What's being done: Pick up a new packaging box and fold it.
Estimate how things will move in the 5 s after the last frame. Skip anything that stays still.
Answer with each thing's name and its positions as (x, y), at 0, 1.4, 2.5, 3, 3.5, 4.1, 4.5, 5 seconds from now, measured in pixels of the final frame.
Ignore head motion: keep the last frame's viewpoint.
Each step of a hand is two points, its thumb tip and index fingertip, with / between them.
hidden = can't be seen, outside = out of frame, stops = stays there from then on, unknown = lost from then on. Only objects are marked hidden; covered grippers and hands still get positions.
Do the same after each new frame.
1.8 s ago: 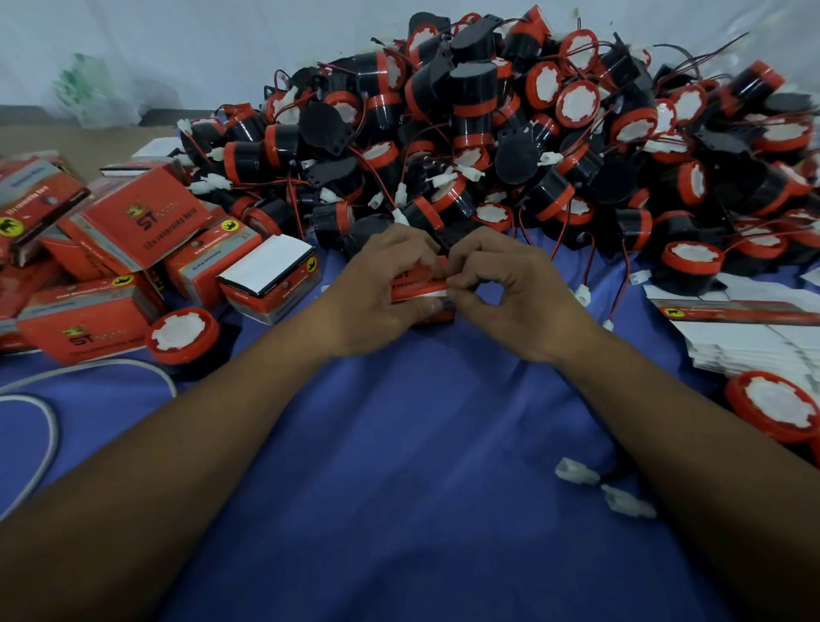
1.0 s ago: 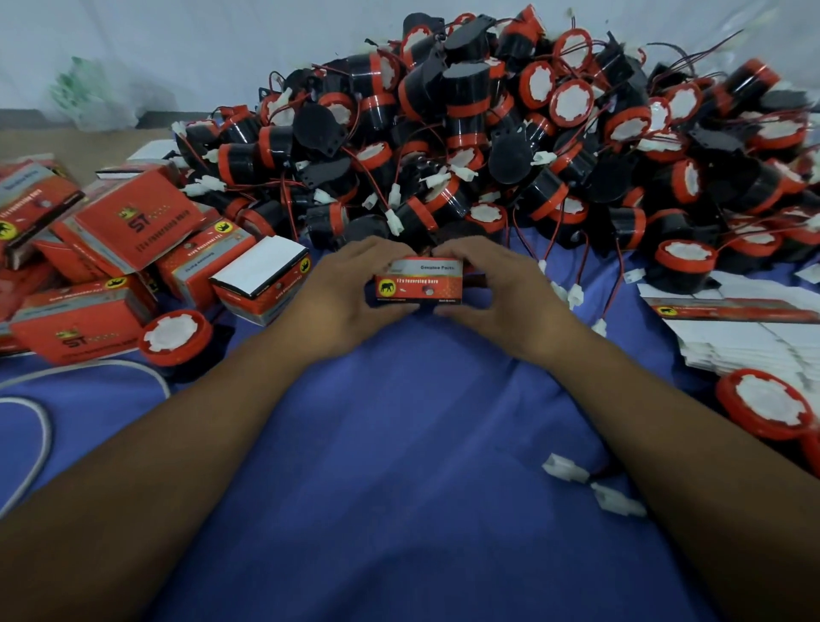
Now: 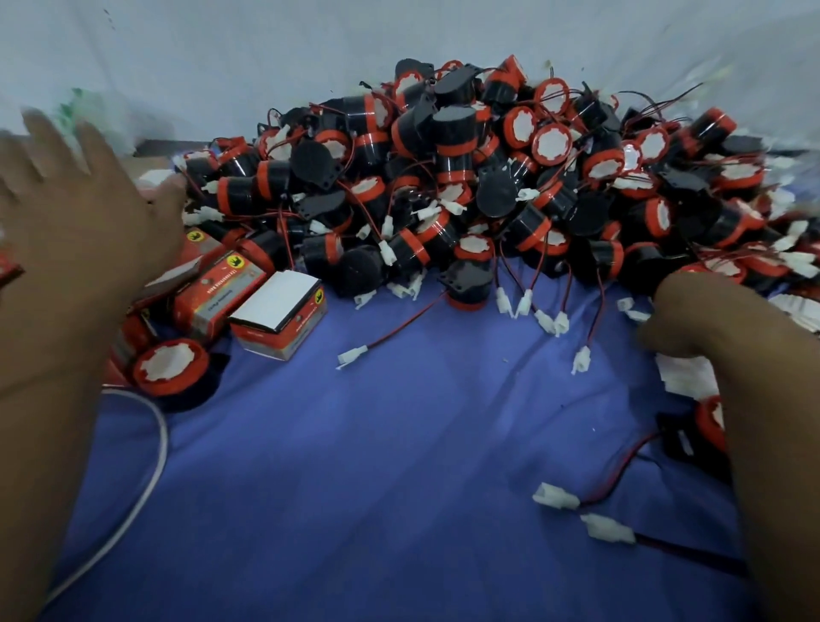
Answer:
red packaging box: hidden (437, 280) (469, 318) (451, 323) (457, 297) (433, 292) (441, 268) (443, 284)
left hand: (194, 155)/(108, 101) (454, 303)/(425, 212) (408, 332)/(434, 282) (436, 327)/(450, 288) (459, 249)/(459, 260) (402, 260)/(425, 258) (469, 322)/(417, 242) (455, 340)/(433, 262)
right hand: (653, 343)/(674, 327) (417, 336)/(432, 236) (458, 296)/(453, 260) (454, 273)/(452, 267) (463, 286)/(451, 258) (449, 273)/(431, 255) (447, 272)/(455, 272) (526, 224)/(444, 236)

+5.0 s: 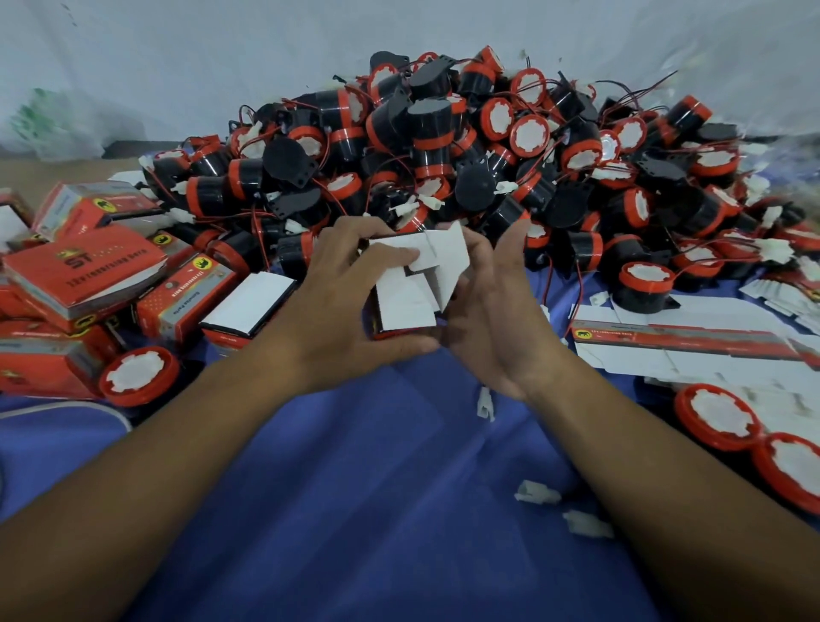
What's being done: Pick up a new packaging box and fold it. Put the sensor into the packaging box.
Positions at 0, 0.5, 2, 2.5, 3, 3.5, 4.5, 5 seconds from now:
red packaging box: (413, 282) (400, 288) (420, 287) (412, 285) (394, 278) (404, 304) (421, 337) (420, 342)
black and red wired sensor: hidden hidden hidden hidden (459, 270) (460, 262) (418, 291) (404, 330)
left hand: (432, 338)/(409, 259) (424, 314)/(391, 225) (409, 321)/(395, 234) (399, 319)/(383, 272) (387, 315)/(357, 274) (387, 330)/(370, 275) (411, 361)/(397, 292) (407, 360)/(421, 299)
right hand: (497, 217)/(418, 232) (414, 270)/(402, 225) (420, 331)/(418, 233) (418, 310)/(442, 271) (507, 269)/(520, 220) (465, 317)/(445, 264) (454, 254)/(453, 262) (434, 312)/(463, 338)

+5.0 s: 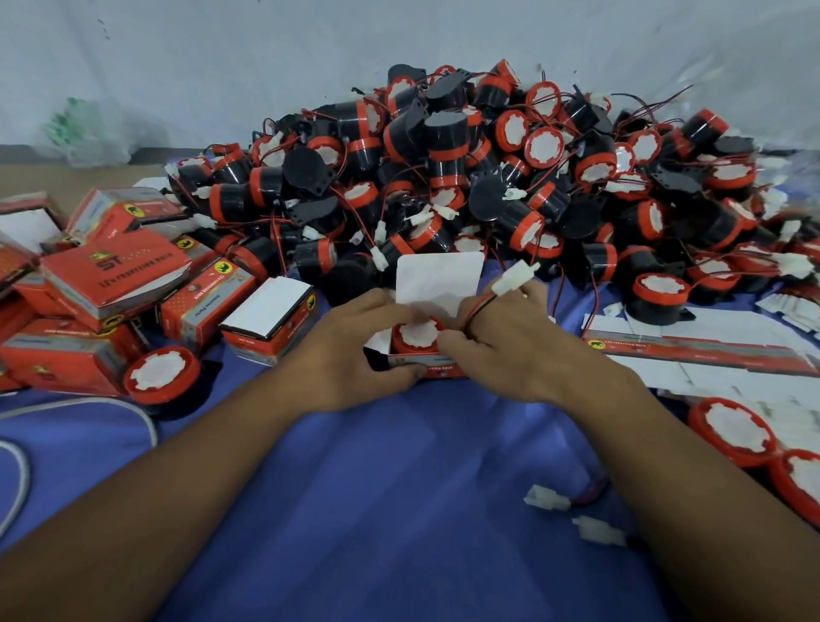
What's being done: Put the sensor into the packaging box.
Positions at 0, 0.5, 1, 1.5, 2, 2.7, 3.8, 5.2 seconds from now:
red packaging box: (433, 349) (432, 345) (433, 345) (433, 349) (436, 351) (437, 350) (437, 347) (427, 314)
black and red wired sensor: (418, 336) (417, 330) (419, 330) (422, 334) (427, 335) (428, 337) (427, 333) (423, 306)
left hand: (419, 366)/(435, 306) (417, 360)/(420, 310) (419, 362)/(421, 311) (422, 367)/(425, 312) (426, 369)/(425, 317) (427, 370)/(430, 316) (425, 366)/(429, 310) (398, 325)/(406, 291)
right hand: (447, 320)/(475, 346) (482, 259)/(475, 252) (452, 300)/(441, 297) (455, 307)/(428, 301) (464, 313)/(462, 326) (447, 307)/(432, 300) (458, 317)/(458, 345) (453, 313)/(446, 301)

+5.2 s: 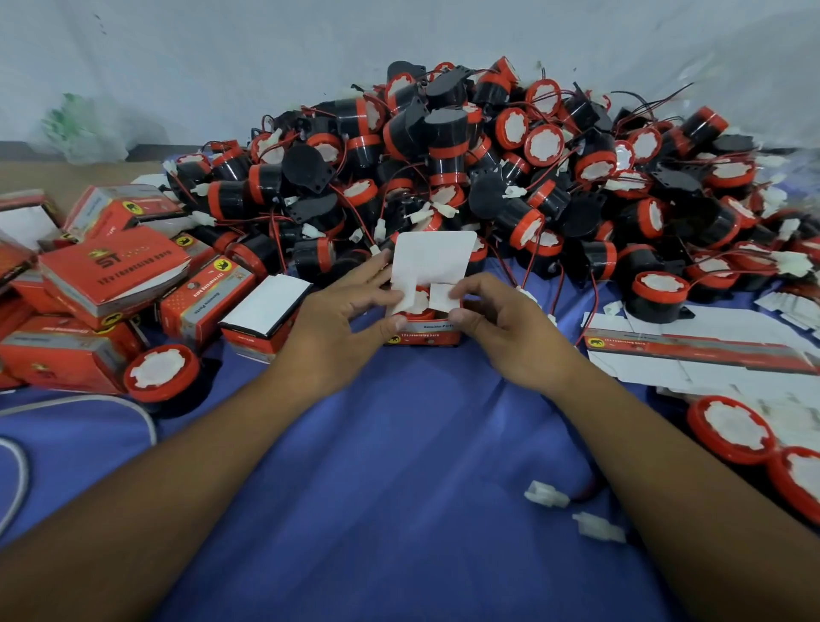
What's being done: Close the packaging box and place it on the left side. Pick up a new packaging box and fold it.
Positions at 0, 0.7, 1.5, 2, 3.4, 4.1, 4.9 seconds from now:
red packaging box: (427, 312) (419, 325) (418, 334) (421, 331) (336, 203) (197, 227) (197, 227)
black and red wired sensor: (348, 265) (348, 265) (348, 265) (348, 265) (348, 265) (354, 272) (359, 278)
black and red wired sensor: (519, 223) (519, 223) (519, 223) (519, 223) (519, 223) (512, 225) (503, 309)
left hand: (399, 323)/(406, 289) (413, 332)/(422, 294) (407, 319)/(415, 296) (412, 333)/(416, 293) (305, 253)/(303, 204) (381, 283)/(374, 246) (373, 314)/(366, 258)
right hand: (453, 311)/(446, 299) (451, 324)/(432, 303) (442, 323)/(427, 295) (439, 322)/(421, 298) (479, 295)/(488, 244) (522, 269)/(523, 292) (575, 349)/(624, 349)

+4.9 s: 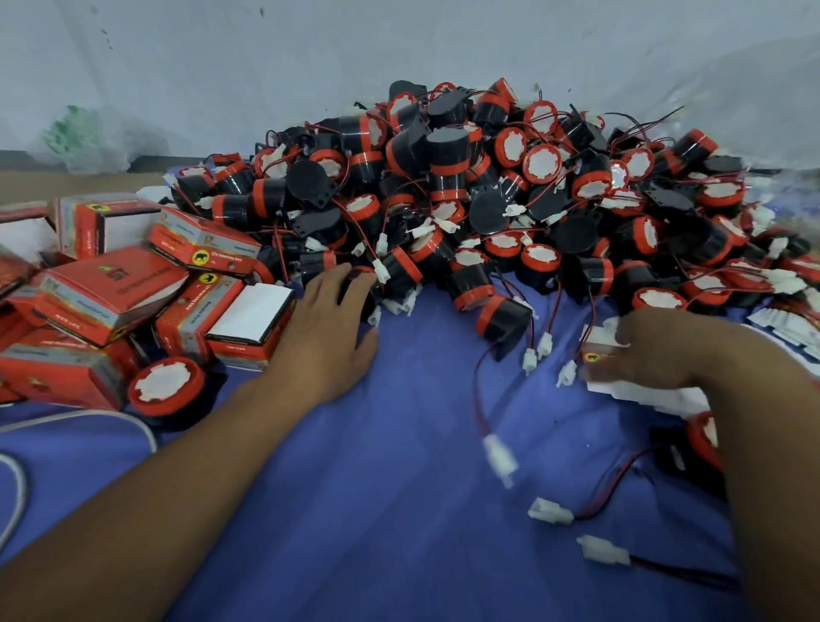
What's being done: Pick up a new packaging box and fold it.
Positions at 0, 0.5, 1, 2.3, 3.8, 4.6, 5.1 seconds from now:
red packaging box: (692, 365) (711, 363) (720, 368) (408, 311) (428, 297) (435, 340) (453, 343)
black and red wired sensor: (363, 292) (365, 293) (431, 381) (399, 437) stops
left hand: (375, 327)/(368, 272) (374, 331)/(371, 281) (459, 397)/(434, 355) (364, 310)/(365, 268) (405, 332)/(401, 236) (413, 317)/(418, 264) (458, 353)/(442, 293)
right hand: (575, 364)/(622, 363) (556, 364)/(577, 336) (591, 348)/(602, 336) (424, 352)/(432, 278) (426, 339)/(425, 264) (449, 353)/(413, 284) (444, 312)/(428, 295)

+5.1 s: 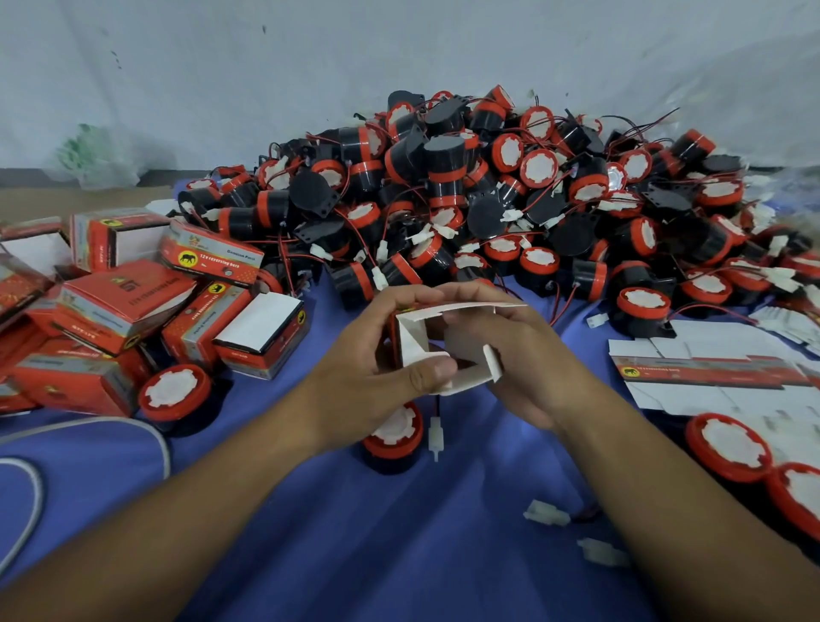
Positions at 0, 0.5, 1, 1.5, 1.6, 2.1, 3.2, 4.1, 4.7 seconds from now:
red packaging box: (445, 346) (396, 344) (432, 356) (411, 333) (402, 337) (405, 304) (432, 322) (421, 329) (419, 330)
left hand: (454, 355)/(438, 297) (402, 346)/(400, 304) (453, 396)/(418, 292) (426, 346)/(409, 303) (410, 342)/(399, 306) (385, 312)/(387, 287) (435, 376)/(420, 247) (444, 370)/(409, 275) (446, 367)/(409, 273)
right hand: (441, 317)/(426, 300) (422, 347)/(406, 299) (428, 320)/(425, 309) (449, 286)/(414, 296) (445, 285)/(407, 295) (454, 285)/(450, 294) (443, 315)/(438, 265) (431, 317)/(434, 258) (435, 307)/(438, 255)

